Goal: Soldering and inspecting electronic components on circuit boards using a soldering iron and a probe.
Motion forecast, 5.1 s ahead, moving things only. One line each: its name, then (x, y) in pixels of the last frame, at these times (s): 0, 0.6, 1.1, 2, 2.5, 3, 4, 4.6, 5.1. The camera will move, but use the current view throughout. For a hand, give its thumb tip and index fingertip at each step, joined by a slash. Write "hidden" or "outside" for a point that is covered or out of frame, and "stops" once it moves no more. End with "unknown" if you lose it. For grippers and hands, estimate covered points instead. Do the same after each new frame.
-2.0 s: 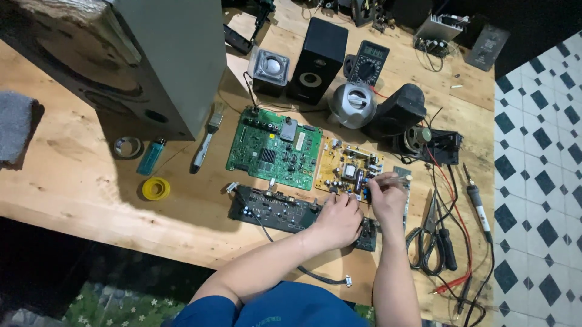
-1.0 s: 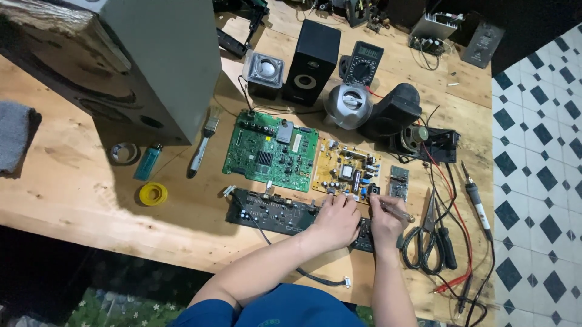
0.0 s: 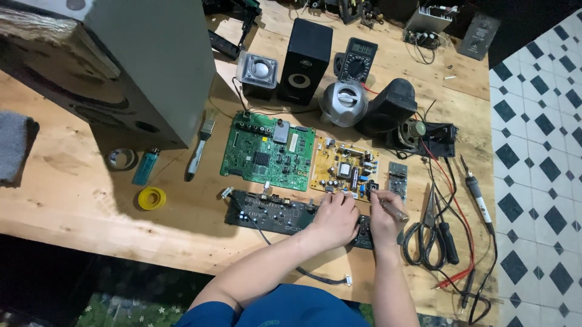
screwdriver-style probe with translucent handle: (391, 209) (391, 210) (384, 204) (400, 187) (402, 166) (401, 150) (399, 155) (399, 151) (409, 159)
right hand: (372, 191)/(376, 195) (373, 190)/(375, 197) (368, 190)/(371, 193) (383, 175)/(385, 175) (383, 169)/(402, 154) (390, 158)/(392, 153) (381, 157)/(387, 153) (377, 158)/(384, 154) (389, 161)/(395, 156)

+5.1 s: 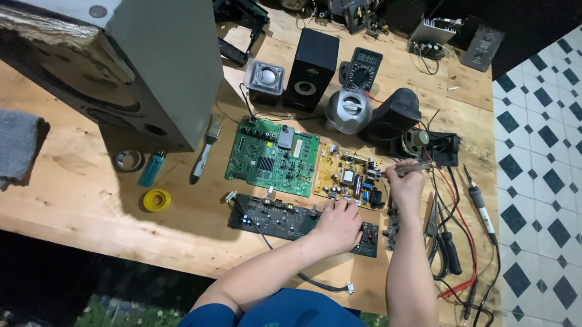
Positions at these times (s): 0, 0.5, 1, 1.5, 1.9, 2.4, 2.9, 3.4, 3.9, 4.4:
screwdriver-style probe with translucent handle: (412, 167) (415, 165) (405, 174) (413, 168) (415, 159) (410, 148) (421, 161) (414, 174) (421, 173) (416, 160)
right hand: (391, 169)/(398, 164) (394, 166)/(402, 165) (384, 169)/(391, 167) (387, 167)/(395, 164) (392, 163)/(399, 160) (388, 160)/(393, 153) (398, 165)/(406, 161) (393, 168)/(397, 169) (396, 168)/(396, 170) (392, 166)/(401, 162)

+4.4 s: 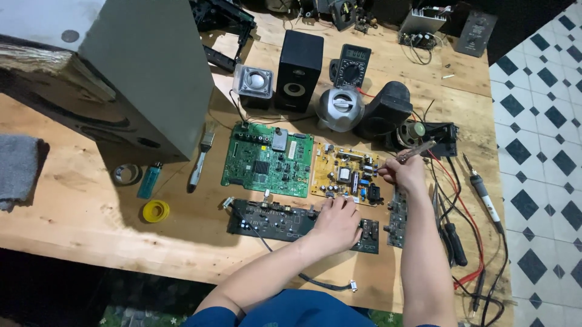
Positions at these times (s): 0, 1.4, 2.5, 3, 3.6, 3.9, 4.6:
screwdriver-style probe with translucent handle: (412, 153) (413, 164) (406, 190) (399, 186) (397, 184) (401, 185) (409, 201)
left hand: (361, 230)/(355, 215) (359, 230)/(355, 215) (334, 196)/(336, 178) (324, 188)/(337, 174) (327, 191)/(339, 182) (330, 197)/(342, 185) (373, 243)/(363, 212)
right hand: (388, 161)/(396, 156) (389, 164)/(398, 163) (381, 194)/(387, 191) (378, 193)/(386, 190) (378, 193)/(386, 188) (379, 193)/(388, 188) (391, 187)/(398, 188)

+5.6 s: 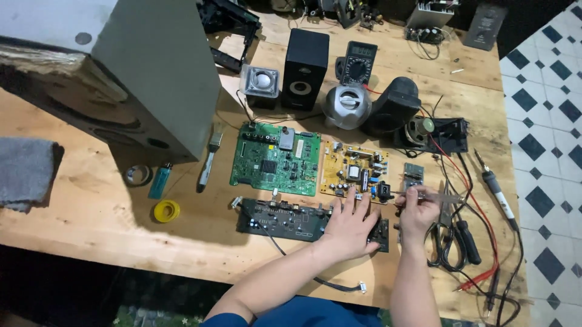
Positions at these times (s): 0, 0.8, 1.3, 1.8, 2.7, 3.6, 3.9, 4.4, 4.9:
screwdriver-style probe with translucent handle: (433, 197) (386, 180) (370, 155) (366, 156) (369, 157) (369, 158) stops
left hand: (379, 245)/(377, 210) (378, 245)/(372, 214) (377, 245)/(364, 222) (377, 244)/(364, 221) (375, 243)/(365, 218) (375, 241)/(369, 213) stops
right hand: (412, 185)/(414, 187) (360, 172)/(366, 167) (354, 159)/(358, 154) stops

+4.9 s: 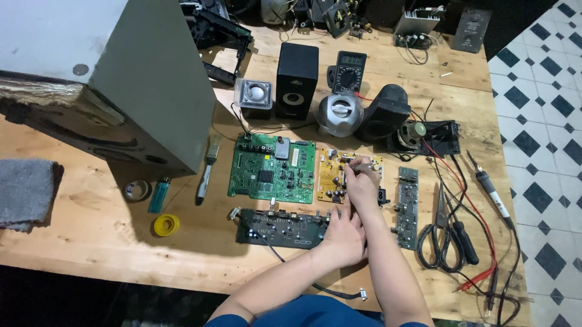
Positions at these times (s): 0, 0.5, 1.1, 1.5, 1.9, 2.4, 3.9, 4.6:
screwdriver-style probe with translucent handle: (361, 167) (363, 169) (365, 169) (355, 160) (359, 169) (360, 167) (343, 181) (341, 183)
right hand: (347, 166)/(351, 165) (349, 167)/(352, 169) (349, 165)/(352, 167) (338, 158)/(340, 158) (343, 166)/(343, 166) (339, 162)/(342, 164) (333, 171)/(330, 173) (334, 172)/(330, 175)

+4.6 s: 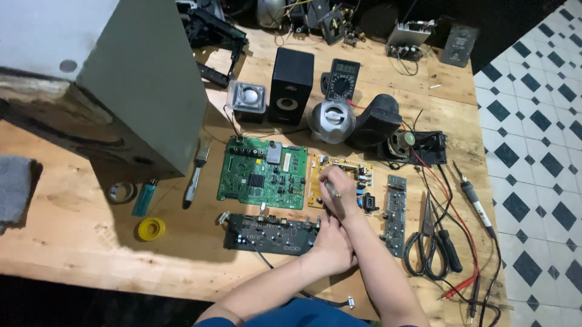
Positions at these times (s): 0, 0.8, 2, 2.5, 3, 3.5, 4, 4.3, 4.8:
screwdriver-style probe with translucent handle: (331, 189) (329, 188) (365, 158) (346, 158) (348, 149) (347, 152) (341, 155) stops
left hand: (360, 250)/(354, 228) (361, 249)/(354, 223) (365, 255)/(359, 219) stops
right hand: (324, 178)/(321, 180) (324, 179)/(320, 180) (344, 156)/(347, 155) (330, 156)/(334, 158) (333, 153)/(334, 155) (334, 154)/(335, 157) (327, 154)/(331, 158) stops

